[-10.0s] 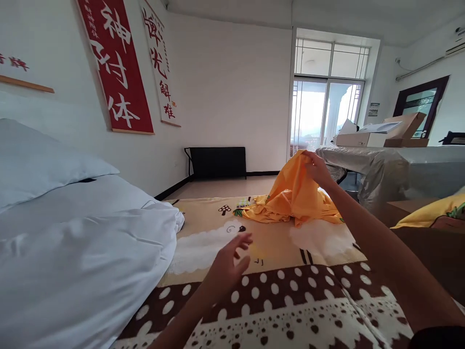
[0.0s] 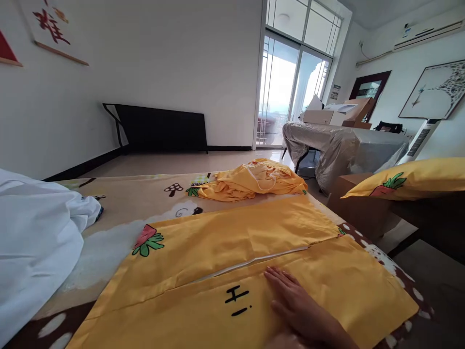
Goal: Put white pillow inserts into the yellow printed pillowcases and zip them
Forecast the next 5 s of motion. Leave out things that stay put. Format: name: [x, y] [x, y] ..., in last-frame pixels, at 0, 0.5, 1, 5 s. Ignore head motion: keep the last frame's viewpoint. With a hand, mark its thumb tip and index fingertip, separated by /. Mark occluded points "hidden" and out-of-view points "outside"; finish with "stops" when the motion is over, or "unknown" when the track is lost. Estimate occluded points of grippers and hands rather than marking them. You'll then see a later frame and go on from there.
left hand: [322, 336]/[319, 316] [315, 342]/[322, 320] [316, 337]/[318, 318] [241, 328]/[253, 306]
right hand: [272, 305]/[264, 274] [345, 268]/[341, 248] [299, 303]/[292, 270] [283, 323]/[269, 287]

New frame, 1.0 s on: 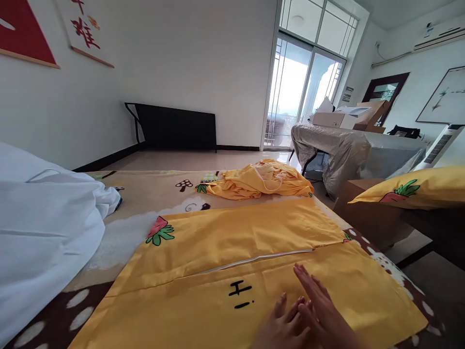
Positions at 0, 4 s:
left hand: [316, 338]/[319, 319] [243, 319]/[255, 300]
right hand: [300, 302]/[295, 270] [283, 320]/[271, 284]

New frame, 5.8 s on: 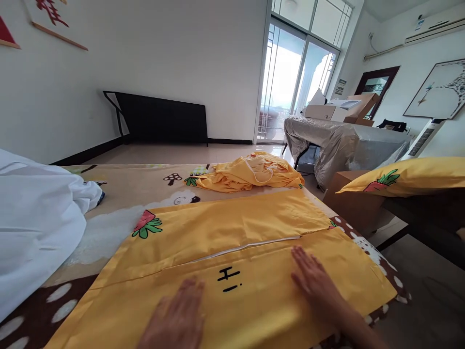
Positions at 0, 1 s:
left hand: [194, 321]/[208, 292] [261, 314]/[262, 273]
right hand: [294, 273]/[292, 251] [328, 258]/[326, 240]

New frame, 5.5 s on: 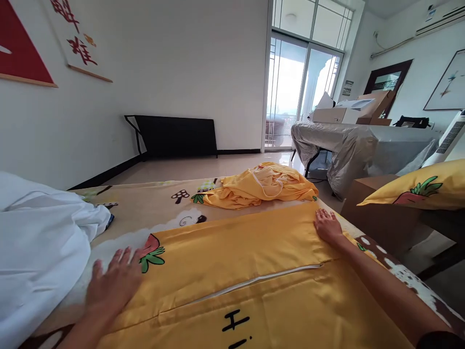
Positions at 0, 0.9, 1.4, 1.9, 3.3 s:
left hand: [145, 261]/[154, 247] [163, 296]/[171, 272] [213, 259]/[215, 245] [144, 279]/[152, 265] unknown
right hand: [312, 222]/[312, 213] [310, 237]/[308, 225] [263, 242]/[260, 230] [317, 225]/[318, 216] [303, 219]/[302, 210]

